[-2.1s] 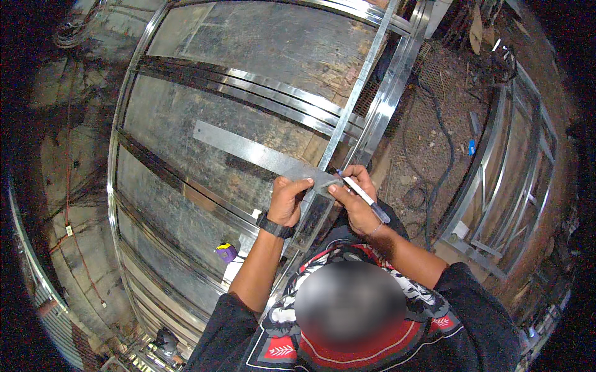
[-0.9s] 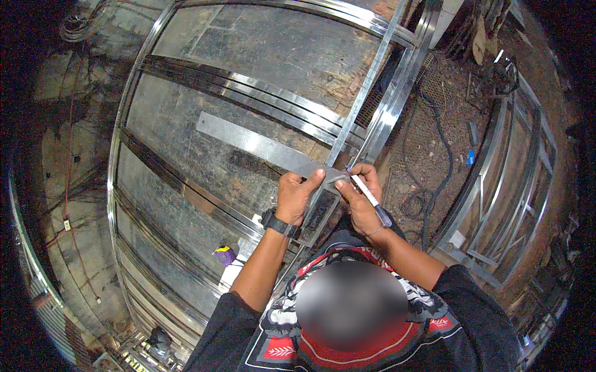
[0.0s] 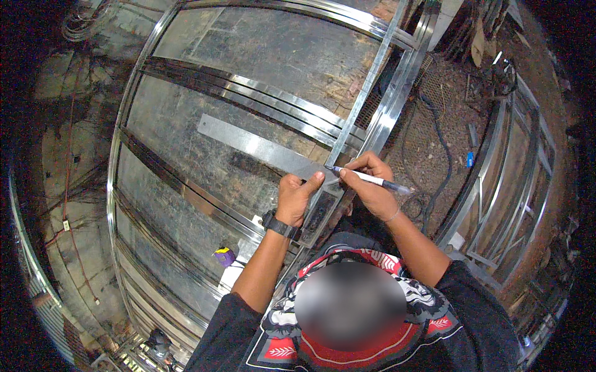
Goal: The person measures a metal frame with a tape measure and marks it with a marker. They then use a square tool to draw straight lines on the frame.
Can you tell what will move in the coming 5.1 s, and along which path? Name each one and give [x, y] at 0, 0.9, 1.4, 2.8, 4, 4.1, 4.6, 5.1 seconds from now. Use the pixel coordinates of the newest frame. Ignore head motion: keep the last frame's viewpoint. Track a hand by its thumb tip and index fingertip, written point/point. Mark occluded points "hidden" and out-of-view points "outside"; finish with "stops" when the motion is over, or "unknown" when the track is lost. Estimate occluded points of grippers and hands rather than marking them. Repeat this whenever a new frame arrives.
steel try square: [282, 158] [285, 157] [287, 150] [285, 152] [289, 147] stops
white marker pen: [371, 179] [369, 195] [372, 191] [377, 169] [381, 187] stops
left hand: [323, 176]/[325, 178] [322, 174]/[324, 175] [326, 168]/[326, 176] [326, 169]/[328, 176] [332, 167]/[333, 171] stops
right hand: [342, 172]/[349, 170] [340, 182]/[351, 170] [343, 176]/[353, 167] [343, 166]/[346, 162] [348, 174]/[359, 162] [347, 175]/[358, 163] [349, 172]/[360, 160] [360, 167]/[365, 156]

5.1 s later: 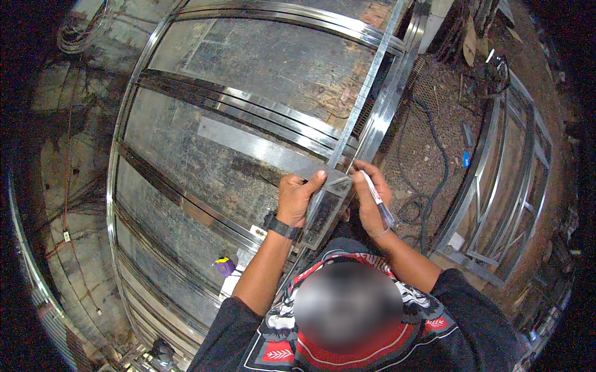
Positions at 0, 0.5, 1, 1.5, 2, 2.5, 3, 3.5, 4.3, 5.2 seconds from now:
steel try square: [282, 156] [282, 157] [280, 159] [281, 159] [284, 151] [283, 150] [284, 149] [283, 151] [282, 153] [358, 97]
white marker pen: [375, 195] [373, 191] [384, 194] [372, 197] [377, 191] [376, 190] [377, 190] [395, 187] [384, 182] [433, 120]
long thin metal strip: [336, 155] [336, 155] [336, 155] [336, 155] [336, 155] [336, 155] [336, 155] [336, 155] [336, 155] [315, 152]
left hand: [324, 173]/[325, 182] [324, 176]/[324, 181] [324, 175]/[324, 184] [323, 175]/[326, 177] [328, 167]/[330, 174] [329, 163]/[329, 177] [327, 164]/[327, 178] [324, 168]/[321, 184] [322, 167]/[312, 188] [310, 169]/[308, 164]
right hand: [353, 177]/[357, 165] [347, 178]/[352, 175] [358, 178]/[362, 173] [345, 183]/[344, 174] [349, 176]/[348, 168] [349, 175]/[347, 169] [349, 174]/[348, 168] [375, 164]/[372, 159] [361, 170]/[365, 169] [407, 112]/[415, 101]

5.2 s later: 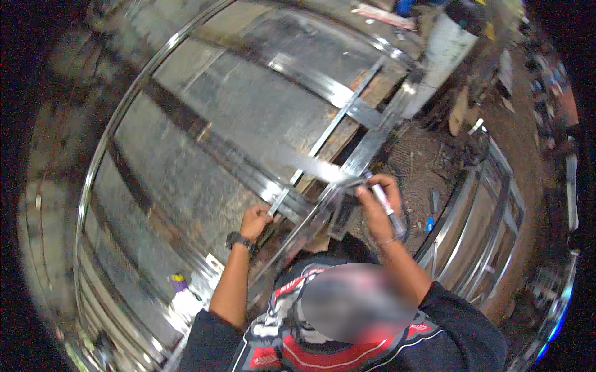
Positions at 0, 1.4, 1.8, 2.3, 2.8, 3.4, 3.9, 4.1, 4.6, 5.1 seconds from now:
steel try square: [321, 169] [429, 89] [413, 61] [423, 44] [434, 53] [436, 55] [434, 56] [432, 54] [429, 53] [423, 52]
white marker pen: [383, 201] [471, 135] [460, 89] [466, 70] [473, 82] [474, 83] [473, 76] [470, 73] [467, 71] [463, 70]
long thin metal strip: [277, 205] [342, 149] [291, 191] [306, 168] [326, 141] [320, 147] [325, 153] [325, 155] [328, 158] [321, 159]
left hand: [270, 216]/[270, 211] [220, 352]/[210, 302] [320, 139]/[312, 132] [338, 127]/[326, 132] [344, 122]/[336, 130] [337, 137]/[338, 122] [340, 150]/[338, 132] [340, 150]/[337, 132] [342, 148]/[339, 131] [341, 138]/[338, 134]
right hand: [361, 190]/[371, 181] [454, 112]/[463, 110] [444, 76]/[449, 74] [450, 58]/[456, 57] [460, 69]/[465, 69] [460, 69]/[465, 70] [459, 66]/[463, 66] [457, 63]/[461, 63] [454, 61]/[458, 61] [448, 60]/[452, 60]

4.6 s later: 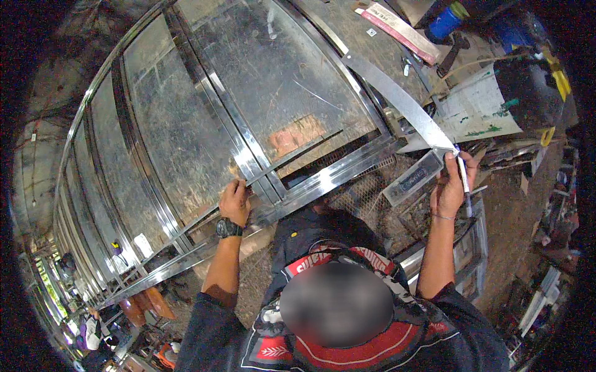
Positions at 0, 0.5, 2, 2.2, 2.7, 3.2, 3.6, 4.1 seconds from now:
steel try square: [419, 118] [406, 115] [411, 138] [412, 140] [407, 140] [420, 145] [425, 135] [428, 136]
white marker pen: [463, 178] [454, 176] [442, 212] [444, 214] [441, 219] [447, 229] [455, 217] [461, 208]
long thin metal strip: [209, 215] [200, 214] [327, 140] [329, 142] [246, 184] [317, 145] [218, 190] [232, 201]
left hand: [244, 197]/[243, 180] [243, 187]/[242, 181] [317, 148]/[315, 148] [311, 148]/[320, 146] [300, 153]/[312, 148] [302, 157]/[300, 149] [297, 158]/[298, 150] [297, 171]/[302, 164]
right hand: [452, 154]/[461, 153] [439, 150]/[451, 149] [434, 182]/[446, 184] [437, 185]/[448, 187] [434, 188]/[445, 191] [442, 200]/[454, 203] [449, 186]/[461, 190] [454, 181]/[462, 183]

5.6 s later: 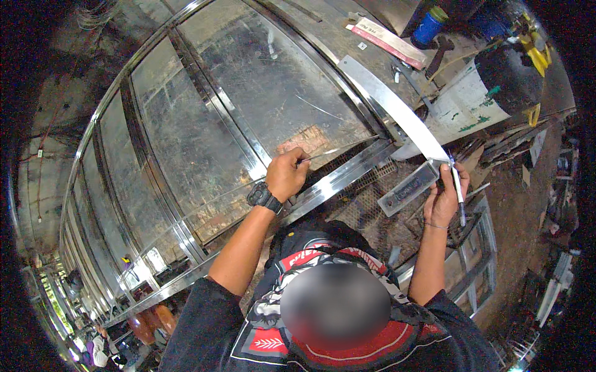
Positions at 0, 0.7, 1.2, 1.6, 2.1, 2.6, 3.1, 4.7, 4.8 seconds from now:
steel try square: [413, 127] [412, 139] [405, 147] [403, 145] [401, 144] [426, 148] [422, 144] [415, 158] [415, 157]
white marker pen: [458, 189] [449, 212] [439, 226] [439, 229] [439, 223] [456, 230] [454, 225] [446, 241] [445, 242]
long thin metal strip: [237, 214] [214, 204] [309, 141] [311, 141] [274, 167] [272, 167] [265, 171] [262, 183] [263, 182]
left hand: [308, 163]/[304, 160] [306, 150]/[304, 154] [304, 153]/[308, 149] [304, 147]/[307, 151] [304, 143]/[308, 150] [303, 140]/[306, 149] [303, 139]/[308, 147] [315, 156]/[314, 166] [316, 157]/[314, 167]
right hand: [447, 165]/[456, 165] [441, 185]/[452, 188] [433, 198]/[445, 200] [430, 199]/[443, 201] [431, 197]/[444, 198] [451, 203]/[461, 205] [446, 200]/[458, 200] [440, 216]/[451, 216] [440, 217]/[450, 216]

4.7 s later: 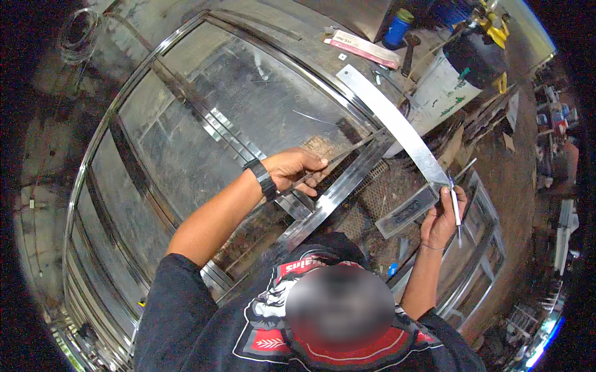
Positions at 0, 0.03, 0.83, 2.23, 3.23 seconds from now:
steel try square: [413, 145] [413, 145] [418, 143] [254, 132] [262, 113]
white marker pen: [456, 210] [456, 211] [455, 210] [348, 154] [343, 149]
long thin metal strip: [284, 193] [286, 192] [333, 166] [226, 216] [249, 200]
left hand: [326, 161]/[326, 170] [327, 161]/[327, 171] [362, 142]/[358, 154] [283, 160]/[266, 145] [295, 164]/[287, 158]
right hand: [447, 190]/[455, 188] [447, 190]/[455, 188] [448, 191]/[455, 188] [327, 143]/[329, 138] [323, 142]/[328, 138]

